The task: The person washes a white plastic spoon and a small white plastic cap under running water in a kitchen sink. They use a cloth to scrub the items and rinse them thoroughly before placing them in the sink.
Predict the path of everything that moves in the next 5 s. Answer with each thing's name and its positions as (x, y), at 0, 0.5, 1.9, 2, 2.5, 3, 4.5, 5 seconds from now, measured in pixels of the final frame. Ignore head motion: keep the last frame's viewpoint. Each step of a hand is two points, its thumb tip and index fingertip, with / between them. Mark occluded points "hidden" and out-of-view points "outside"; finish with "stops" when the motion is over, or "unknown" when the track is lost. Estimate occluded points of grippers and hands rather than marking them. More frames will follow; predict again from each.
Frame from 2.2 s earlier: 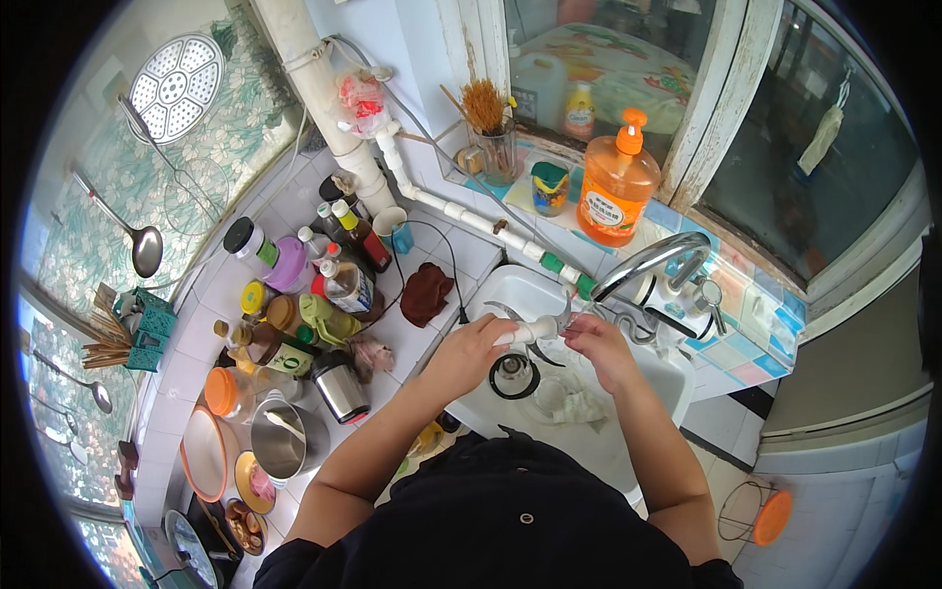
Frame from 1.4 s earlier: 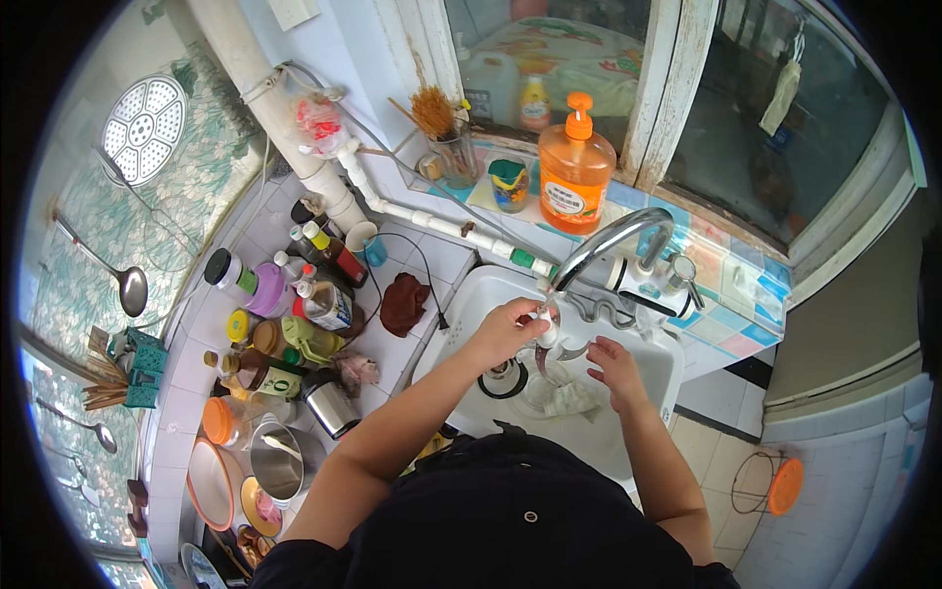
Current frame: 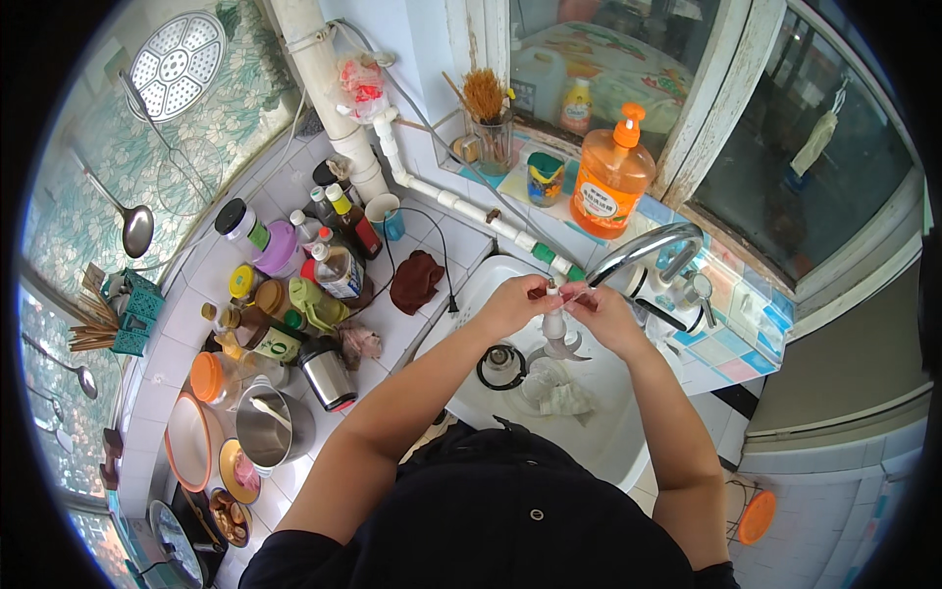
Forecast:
chopper blade assembly with white shaft: (553, 325) (537, 305) (532, 302) (530, 304) (530, 312) (531, 316) (528, 311) (514, 299)
left hand: (558, 300)/(549, 298) (541, 284)/(524, 277) (513, 267)/(507, 277) (508, 268)/(506, 283) (510, 277)/(508, 297) (512, 277)/(509, 295) (506, 272)/(503, 291) (478, 270)/(481, 286)
right hand: (570, 302)/(564, 297) (592, 307)/(586, 305) (561, 327)/(566, 315) (560, 328)/(565, 316) (561, 327)/(562, 324) (558, 330)/(561, 328) (552, 326)/(554, 323) (560, 303)/(555, 298)

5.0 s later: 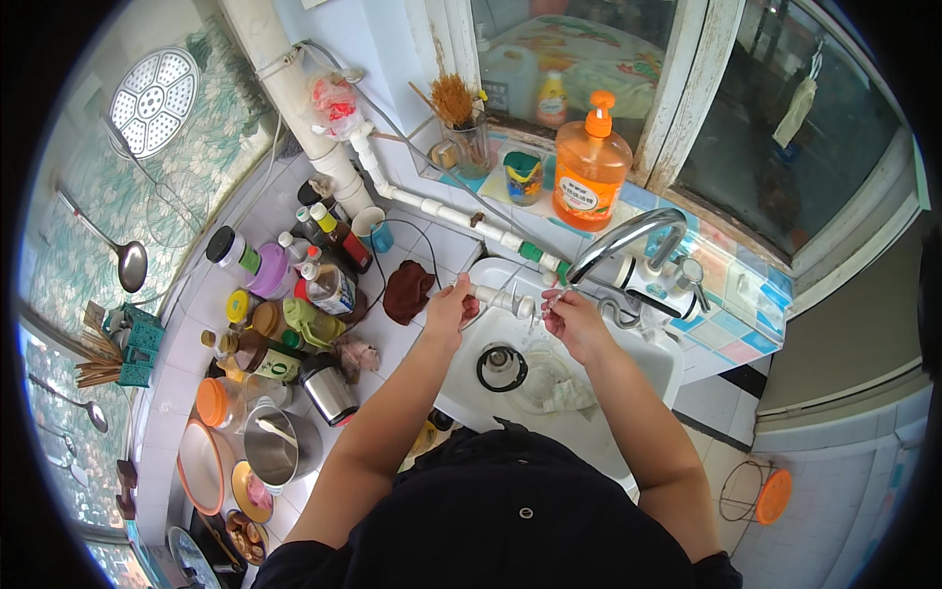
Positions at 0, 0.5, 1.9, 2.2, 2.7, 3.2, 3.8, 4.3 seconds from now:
chopper blade assembly with white shaft: (503, 300) (477, 306) (558, 329) (561, 336) (538, 315) (520, 309) (536, 288) (551, 275)
left hand: (465, 275)/(471, 291) (439, 301)/(448, 314) (527, 325)/(530, 326) (555, 334)/(556, 322) (542, 350)/(555, 336) (522, 374)/(544, 356) (544, 322)/(556, 333) (548, 264)/(565, 276)
right hand: (550, 301)/(545, 296) (526, 279)/(516, 296) (610, 344)/(603, 337) (627, 355)/(621, 348) (583, 342)/(568, 348) (529, 308)/(514, 314) (550, 293)/(538, 305) (570, 293)/(561, 293)

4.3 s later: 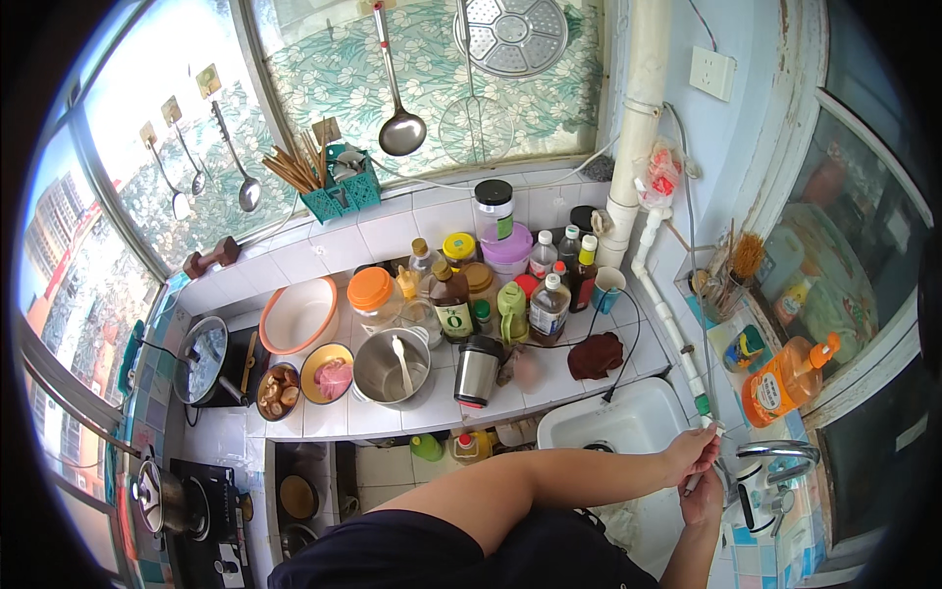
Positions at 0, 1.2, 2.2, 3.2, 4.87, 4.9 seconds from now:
chopper blade assembly with white shaft: (709, 433) (688, 488) (677, 468) (675, 453) (693, 466) (692, 465)
left hand: (715, 425)/(717, 441) (667, 486)/(667, 484) (675, 480)/(676, 474) (670, 468)/(680, 452) stops
right hand: (709, 456)/(704, 451) (699, 487)/(683, 489) (661, 496)/(666, 483) (679, 491)/(685, 477) (696, 467)/(695, 463) (696, 467)/(694, 463)

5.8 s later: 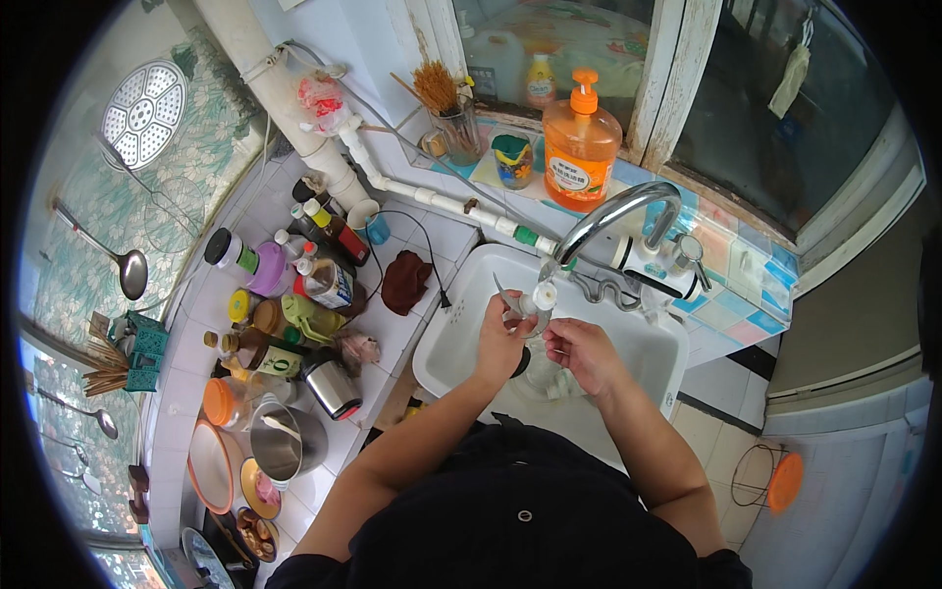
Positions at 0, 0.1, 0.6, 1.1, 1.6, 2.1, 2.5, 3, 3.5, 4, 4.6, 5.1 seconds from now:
chopper blade assembly with white shaft: (537, 303) (531, 304) (497, 324) (483, 349) (487, 350) (484, 339) (489, 326) (504, 314) (497, 305) (508, 311) (502, 313) (482, 301)
small clear plastic blade guard: hidden hidden hidden hidden hidden hidden (533, 311) (551, 314) (556, 281) (561, 285) stops
left hand: (533, 318)/(520, 295) (527, 321)/(513, 300) (502, 334)/(485, 326) (491, 356)/(478, 351) (490, 361)/(477, 356) (487, 351)/(476, 345) (483, 340)/(472, 330) (498, 334)/(492, 315) (495, 323)/(487, 305) (502, 328)/(497, 313) (492, 332)/(489, 309) (470, 312)/(460, 296)
right hand: (555, 320)/(551, 328) (562, 331)/(556, 338) (600, 390)/(593, 388) (579, 394)/(572, 384) (561, 341)/(556, 331) (567, 337)/(559, 343) (538, 314)/(521, 306) (555, 317)/(543, 299) (552, 294)/(548, 264) (567, 294)/(556, 285) (574, 286)/(564, 288) (576, 288)/(558, 281)

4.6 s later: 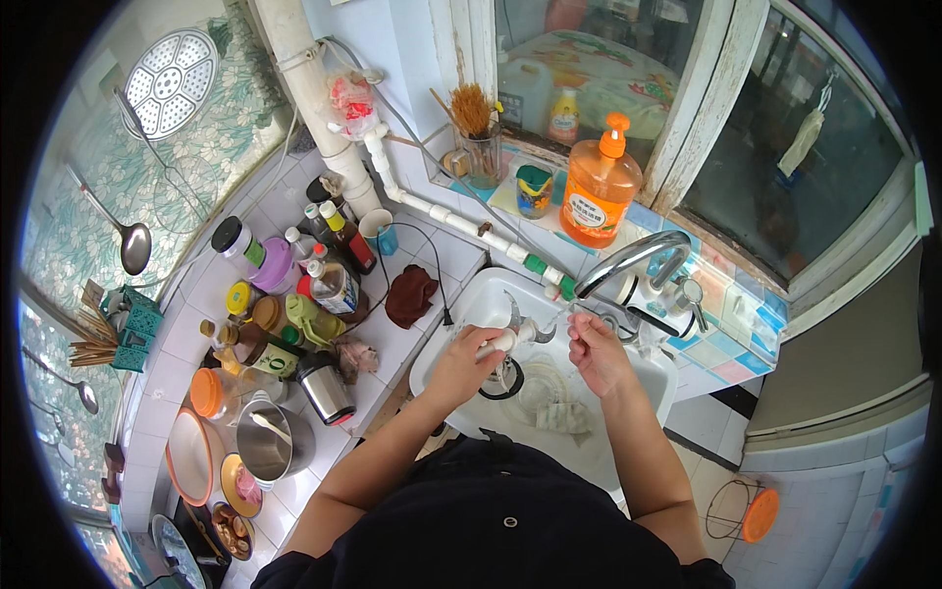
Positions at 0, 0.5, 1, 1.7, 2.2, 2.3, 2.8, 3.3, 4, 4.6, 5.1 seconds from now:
chopper blade assembly with white shaft: (511, 337) (494, 324) (478, 311) (502, 310) (479, 303) (473, 303) (476, 306) (484, 318) (482, 313) (489, 314) (495, 318)
small clear plastic blade guard: (575, 314) (574, 311) (566, 324) (551, 339) (546, 329) (549, 328) (553, 335) (562, 341) (557, 337) (572, 327) (575, 325)
left hand: (499, 354)/(498, 332) (481, 334)/(472, 317) (465, 313)/(462, 302) (500, 321)/(493, 302) (477, 313)/(467, 297) (471, 311)/(461, 296) (472, 312)/(461, 299) (483, 319)/(478, 308) (485, 315)/(481, 306) (490, 317)/(486, 304) (492, 322)/(489, 310)
right hand: (581, 318)/(571, 319) (584, 320)/(567, 312) (564, 335)/(563, 317) (558, 351)/(552, 336) (558, 336)/(551, 320) (557, 333)/(551, 321) (555, 337)/(561, 331) (550, 339)/(560, 336) (559, 340)/(560, 325) (572, 331)/(570, 321) (569, 326)/(572, 323)

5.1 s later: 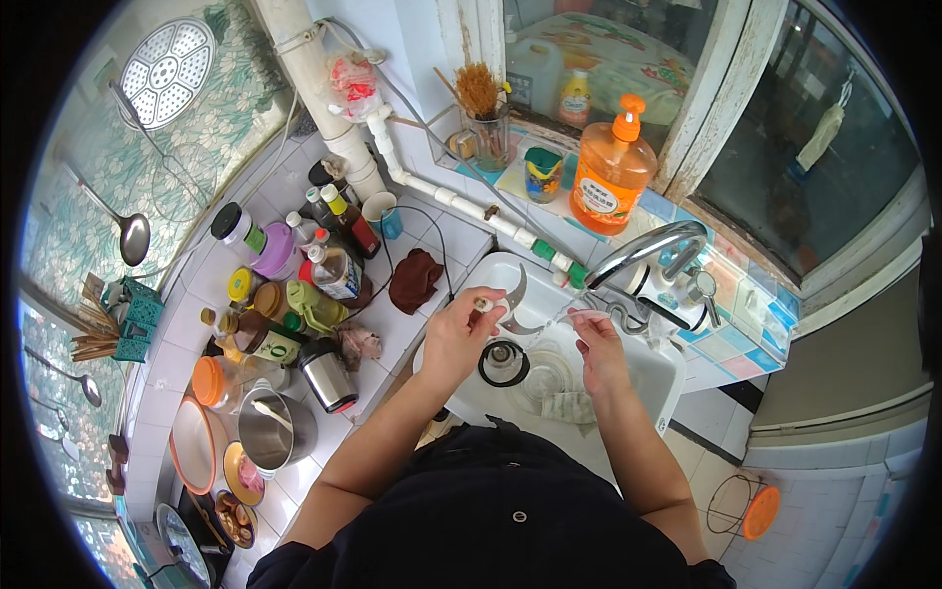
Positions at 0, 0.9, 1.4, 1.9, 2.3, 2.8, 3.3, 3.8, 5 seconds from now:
chopper blade assembly with white shaft: (500, 308) (506, 310) (481, 315) (462, 337) (472, 336) (514, 322) (490, 309) (478, 303) (501, 329)
small clear plastic blade guard: (584, 315) (550, 366) (569, 363) (572, 366) (576, 369) (580, 372) (568, 343) (578, 333) hidden
left hand: (498, 311)/(495, 299) (508, 317)/(507, 302) (480, 316)/(476, 304) (451, 333)/(450, 329) (462, 334)/(461, 330) (509, 315)/(509, 309) (493, 309)/(491, 294) (481, 303)/(477, 292) (508, 342)/(506, 328)
right hand: (578, 316)/(580, 313) (552, 360)/(546, 357) (568, 356)/(566, 354) (585, 392)/(585, 385) (575, 403)/(575, 400) (579, 363)/(573, 363) (582, 339)/(572, 337) (574, 340)/(577, 330) (520, 334)/(508, 345)

